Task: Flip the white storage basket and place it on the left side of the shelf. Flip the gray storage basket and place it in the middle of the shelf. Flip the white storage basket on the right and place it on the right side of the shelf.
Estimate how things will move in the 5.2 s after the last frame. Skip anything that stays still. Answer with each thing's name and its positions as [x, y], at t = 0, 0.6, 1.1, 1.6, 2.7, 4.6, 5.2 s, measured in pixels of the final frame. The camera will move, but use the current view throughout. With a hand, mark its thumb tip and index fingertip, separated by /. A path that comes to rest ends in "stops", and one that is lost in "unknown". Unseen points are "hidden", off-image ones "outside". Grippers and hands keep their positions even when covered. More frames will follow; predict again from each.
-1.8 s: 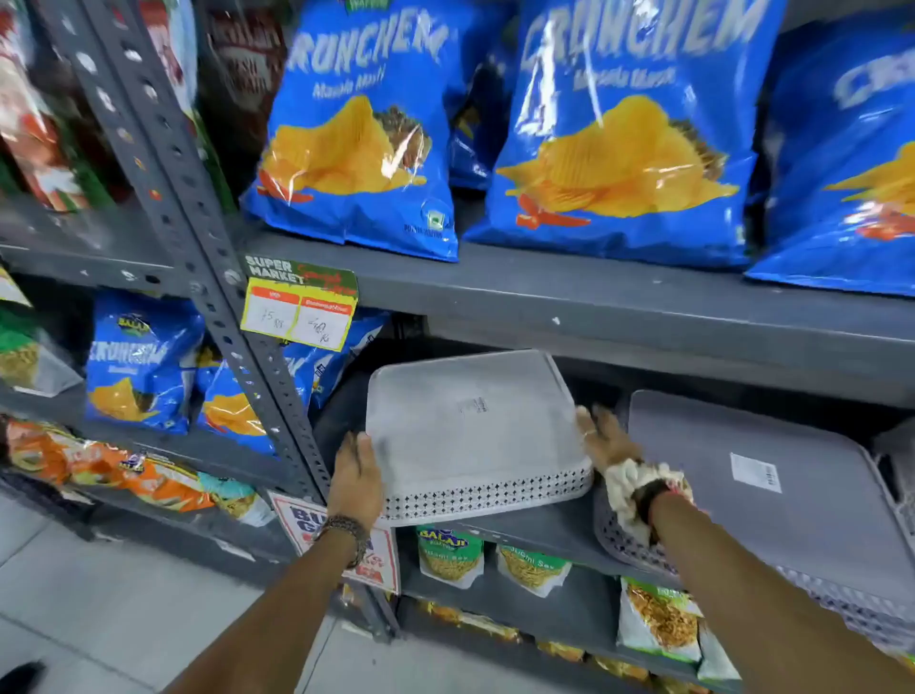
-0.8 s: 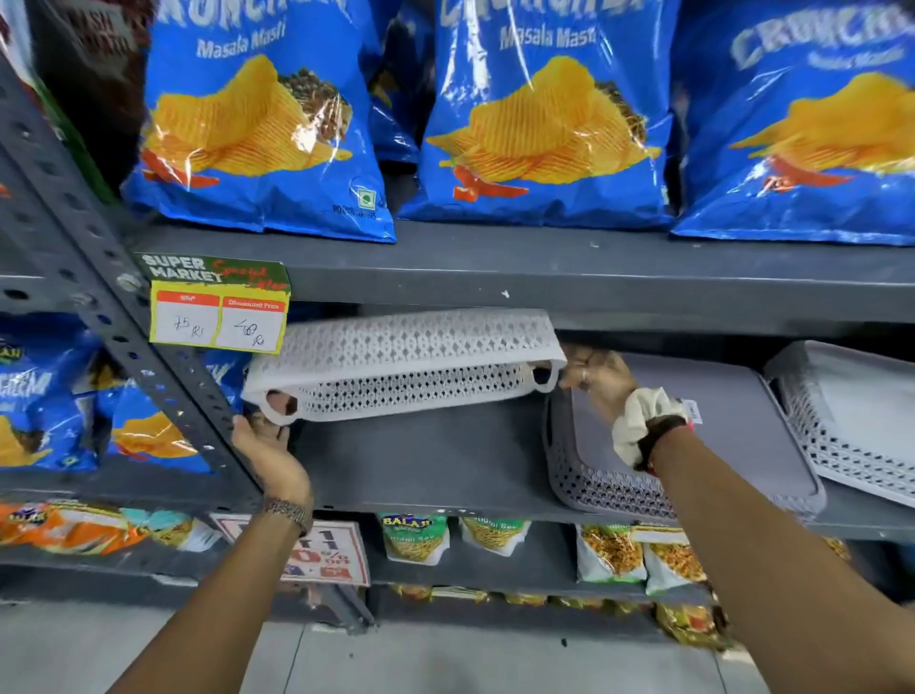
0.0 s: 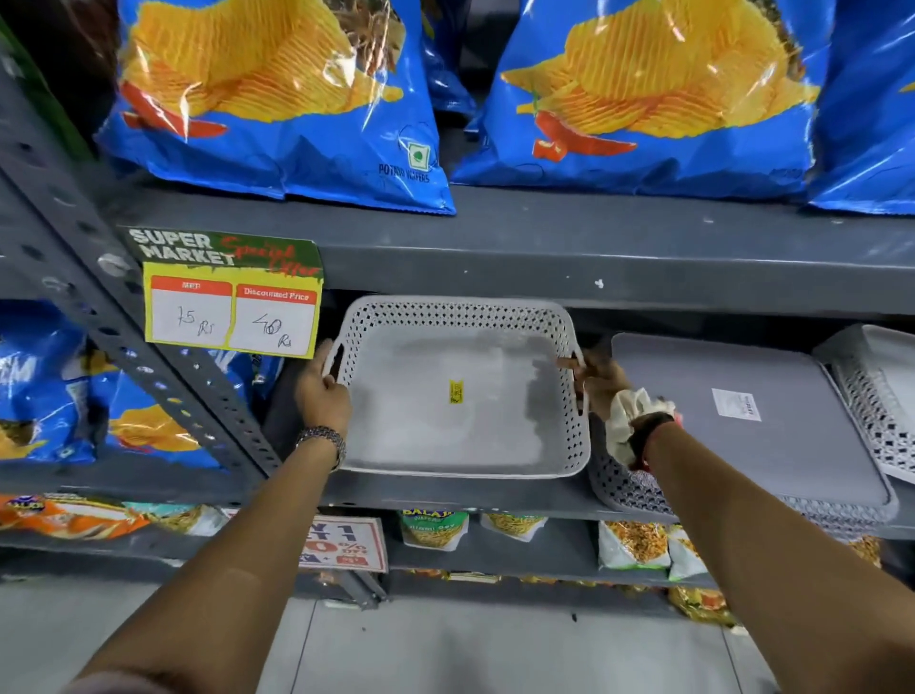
white plastic storage basket: [455, 389] [445, 397] [409, 395] stops
gray plastic storage basket: [741, 429] [741, 429] [737, 434] [703, 441] [724, 410] [778, 409] [778, 409]
white plastic storage basket: [875, 398] [875, 398] outside outside outside outside outside
left hand: [322, 388]/[325, 346] [382, 375]/[392, 341] [675, 420]/[641, 425] [606, 414]/[590, 437] [610, 397]/[599, 355] outside [904, 398]/[884, 356]
right hand: [583, 380]/[564, 362] [627, 365]/[624, 338] outside/[893, 451] [839, 501]/[843, 468] [879, 401]/[860, 373] outside outside

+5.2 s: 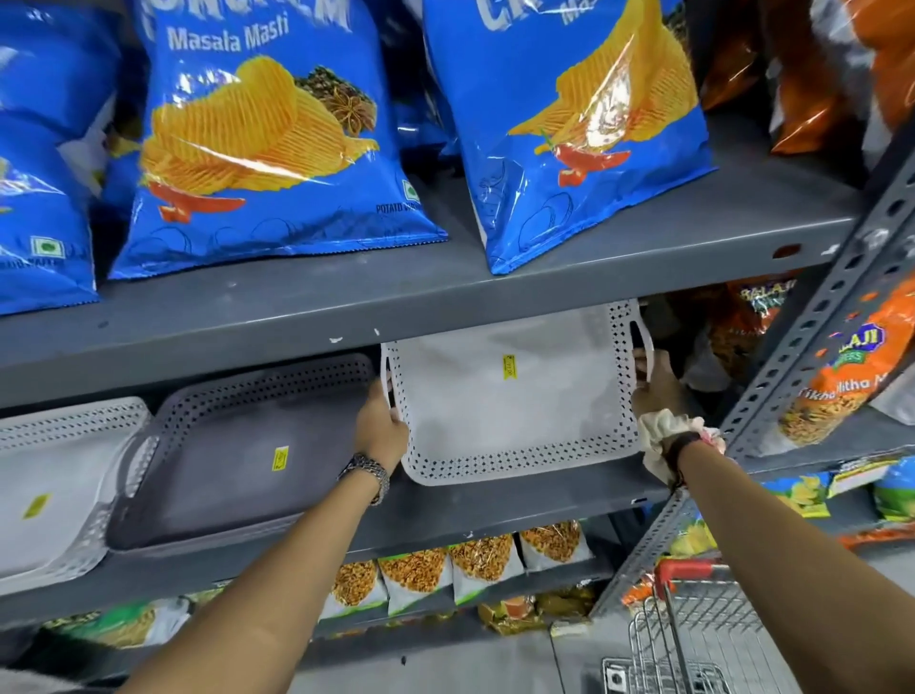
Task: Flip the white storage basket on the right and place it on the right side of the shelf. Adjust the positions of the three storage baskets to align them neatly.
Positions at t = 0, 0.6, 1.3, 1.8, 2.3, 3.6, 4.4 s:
gray plastic storage basket: [250, 455] [250, 455] [268, 455] [276, 450] [276, 451] [275, 446] [267, 471]
white plastic storage basket: [515, 389] [520, 408] [505, 416] [473, 419] [456, 423] [455, 421] [456, 441]
left hand: [384, 416]/[385, 375] [400, 429]/[399, 411] [139, 444]/[151, 417] [99, 479]/[102, 469] [107, 489]/[109, 462] [129, 506]/[118, 457] [105, 531]/[96, 479]
right hand: [654, 394]/[644, 366] [637, 394]/[636, 378] [491, 390]/[506, 363] [376, 425]/[402, 421] [374, 448]/[379, 425] [371, 455]/[386, 443] [369, 485]/[384, 463]

